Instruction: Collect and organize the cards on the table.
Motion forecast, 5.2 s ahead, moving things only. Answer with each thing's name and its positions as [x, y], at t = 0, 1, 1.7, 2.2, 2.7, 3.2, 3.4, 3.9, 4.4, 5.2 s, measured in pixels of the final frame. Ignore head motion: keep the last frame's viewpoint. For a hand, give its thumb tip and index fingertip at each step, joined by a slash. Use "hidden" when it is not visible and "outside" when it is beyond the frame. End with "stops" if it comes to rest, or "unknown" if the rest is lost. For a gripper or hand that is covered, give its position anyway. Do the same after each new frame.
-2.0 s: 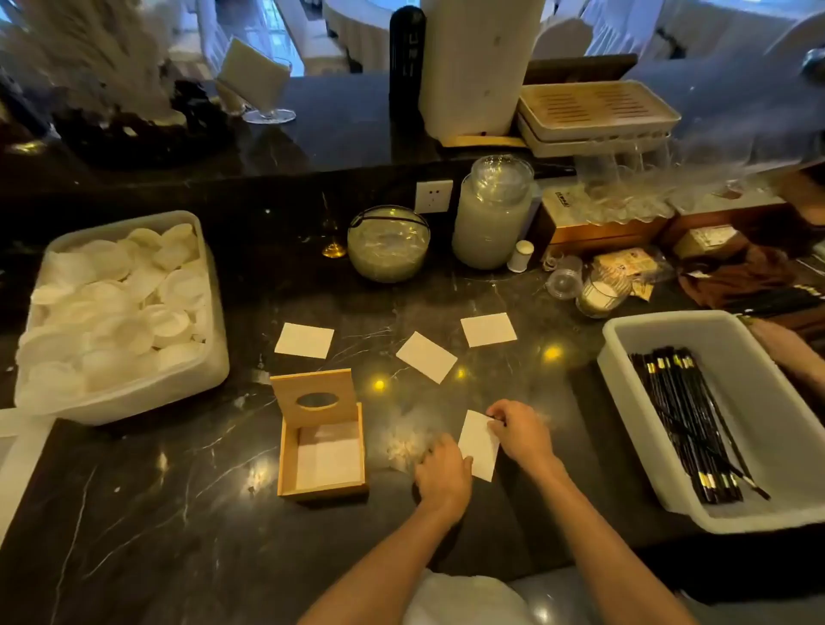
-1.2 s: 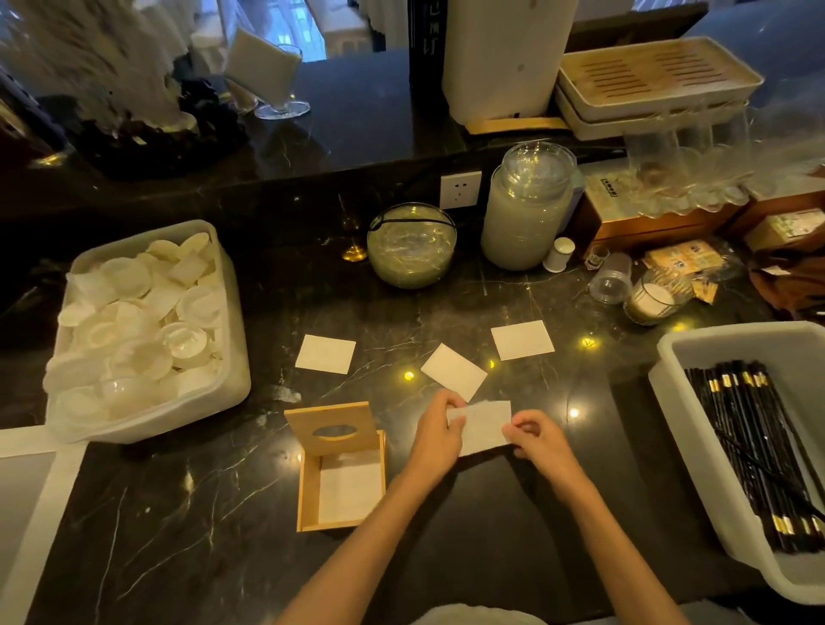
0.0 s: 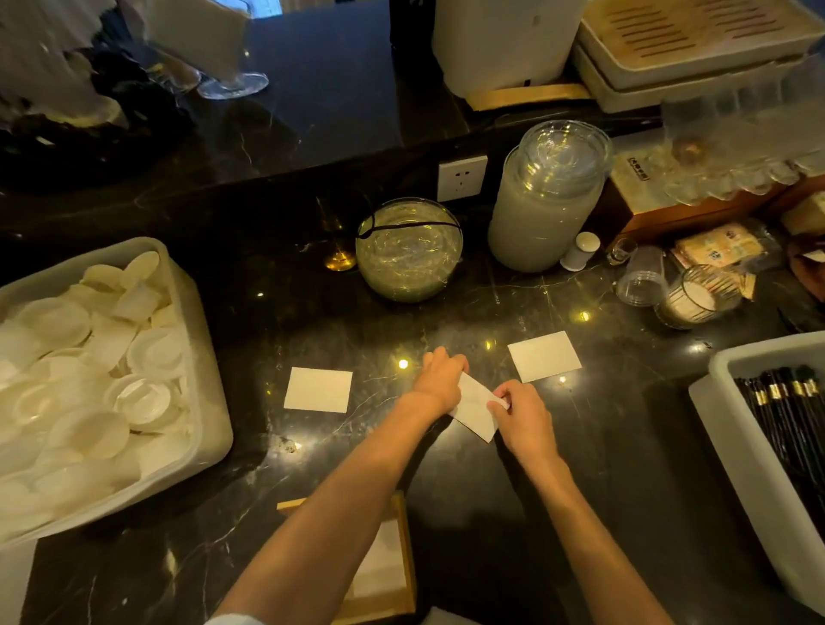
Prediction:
white paper card: [476, 406] [327, 358] [323, 393] [319, 391] [350, 366] [540, 353] [548, 354] [533, 389] [524, 496] [515, 582]
left hand: [447, 385]/[461, 370] [301, 361]/[312, 339] [309, 399]/[288, 368] [310, 399]/[288, 382] [353, 374]/[367, 336] [518, 360]/[510, 344] [532, 371]/[521, 347] [531, 406]/[508, 369] [507, 515]/[496, 482] [483, 586]/[492, 573]
right hand: [492, 401]/[496, 398] [358, 368]/[358, 354] [347, 385]/[342, 376] [348, 391]/[342, 380] [359, 381]/[361, 365] [564, 355]/[568, 340] [569, 361]/[568, 346] [549, 404]/[552, 383] [549, 512]/[548, 479] [552, 593]/[545, 570]

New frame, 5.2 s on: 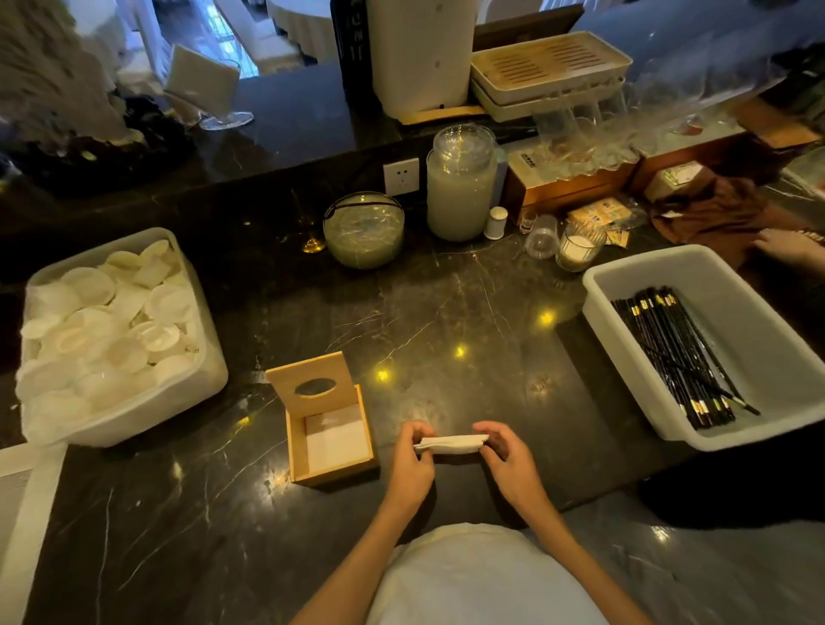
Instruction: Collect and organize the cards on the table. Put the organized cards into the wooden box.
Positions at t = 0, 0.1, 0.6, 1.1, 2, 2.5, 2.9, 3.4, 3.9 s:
white paper card: [452, 443] [456, 446] [454, 450] [453, 460] [412, 389] [379, 433] [381, 459] stops
wooden box with hinged lid: [329, 436] [329, 436] [329, 436] [329, 436] [362, 446] [384, 450] stops
left hand: [429, 451]/[433, 436] [434, 454]/[440, 441] [438, 458]/[443, 431] [437, 443]/[438, 433] [323, 442]/[316, 415] [344, 454]/[338, 424] stops
right hand: [482, 451]/[473, 430] [479, 450]/[470, 432] [473, 457]/[459, 427] [457, 451]/[452, 431] [413, 398]/[403, 390] [386, 428]/[374, 418] [386, 443]/[370, 442] [383, 455]/[375, 451] [385, 451]/[378, 450]

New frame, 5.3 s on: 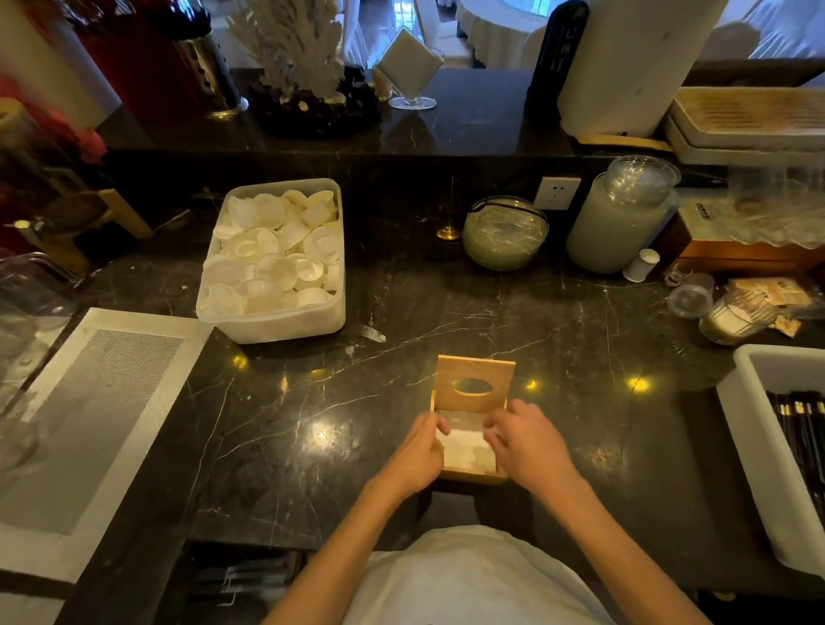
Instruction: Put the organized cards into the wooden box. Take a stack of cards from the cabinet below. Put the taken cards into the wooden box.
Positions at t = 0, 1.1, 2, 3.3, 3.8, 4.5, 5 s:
thick stack of white paper cards: hidden hidden hidden hidden [263, 607] outside [333, 598]
left hand: [437, 445]/[451, 431] [446, 433]/[436, 410] outside unknown
right hand: [483, 430]/[483, 416] [495, 420]/[500, 401] outside/[307, 621] unknown

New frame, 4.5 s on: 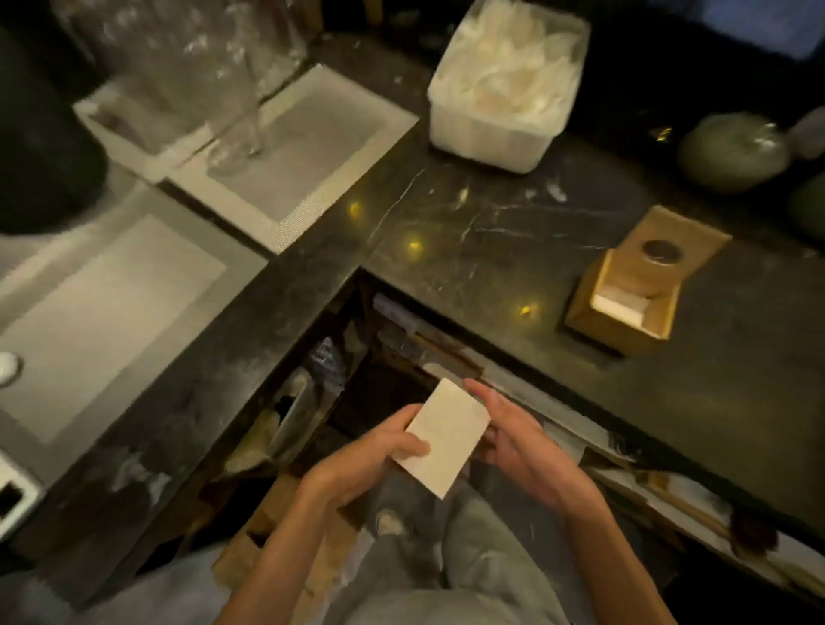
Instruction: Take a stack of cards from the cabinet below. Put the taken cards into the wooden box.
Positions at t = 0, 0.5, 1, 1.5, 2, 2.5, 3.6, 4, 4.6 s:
thick stack of white paper cards: [442, 436] [537, 307] [503, 255] [496, 265] [505, 271] [561, 277] [626, 308] [616, 312] [619, 309]
left hand: [430, 452]/[443, 418] [524, 299]/[518, 271] [496, 269]/[492, 244] [487, 281]/[484, 246] [498, 255]/[494, 256] [570, 254]/[566, 256] [588, 299]/[596, 277] [591, 306]/[597, 275] [597, 304]/[595, 273]
right hand: [475, 402]/[460, 392] [557, 317]/[556, 294] [514, 277]/[523, 242] [500, 285]/[522, 251] [518, 274]/[516, 274] [560, 277]/[561, 269] [627, 305]/[602, 284] [618, 310]/[599, 297] [621, 310]/[601, 299]

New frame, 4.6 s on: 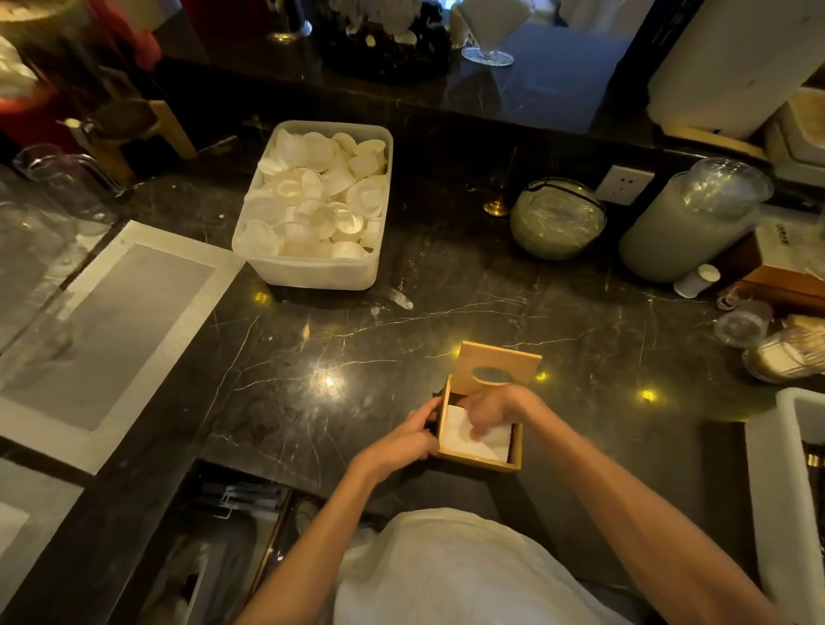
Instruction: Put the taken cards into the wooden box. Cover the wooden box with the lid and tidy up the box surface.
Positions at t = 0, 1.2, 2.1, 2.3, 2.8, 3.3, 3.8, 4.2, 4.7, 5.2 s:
left hand: [441, 455]/[445, 400] [467, 422]/[467, 400] [462, 448]/[456, 412] [461, 450]/[457, 411] [455, 445]/[454, 413] [463, 423]/[464, 398] [447, 399]/[475, 403] [475, 372]/[483, 397] [459, 426]/[464, 370] [459, 425]/[464, 371]
right hand: [476, 437]/[463, 418] [506, 426]/[502, 400] [495, 452]/[499, 418] [495, 452]/[497, 416] [494, 453]/[497, 416] [498, 443]/[498, 403] [548, 405]/[519, 399] [520, 380]/[504, 401] [485, 428]/[474, 410] [475, 433]/[471, 417]

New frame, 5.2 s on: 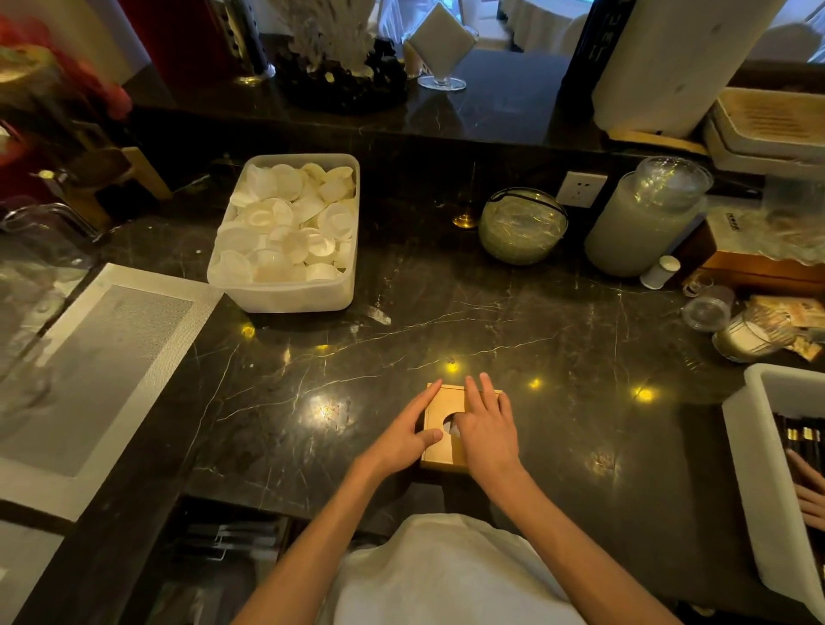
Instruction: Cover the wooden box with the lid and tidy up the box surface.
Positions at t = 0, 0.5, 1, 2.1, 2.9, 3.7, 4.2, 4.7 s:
left hand: [441, 432]/[442, 378] [441, 432]/[441, 379] [441, 430]/[441, 378] [461, 431]/[468, 408] [461, 414]/[461, 415] [457, 410]/[455, 413] [456, 409]/[455, 414] [444, 390]/[441, 370]
right hand: [458, 439]/[453, 424] [465, 442]/[455, 416] [467, 445]/[458, 421] [480, 432]/[475, 433] [475, 424]/[471, 426] [482, 411]/[481, 417] [482, 411]/[480, 417] [513, 396]/[499, 382]

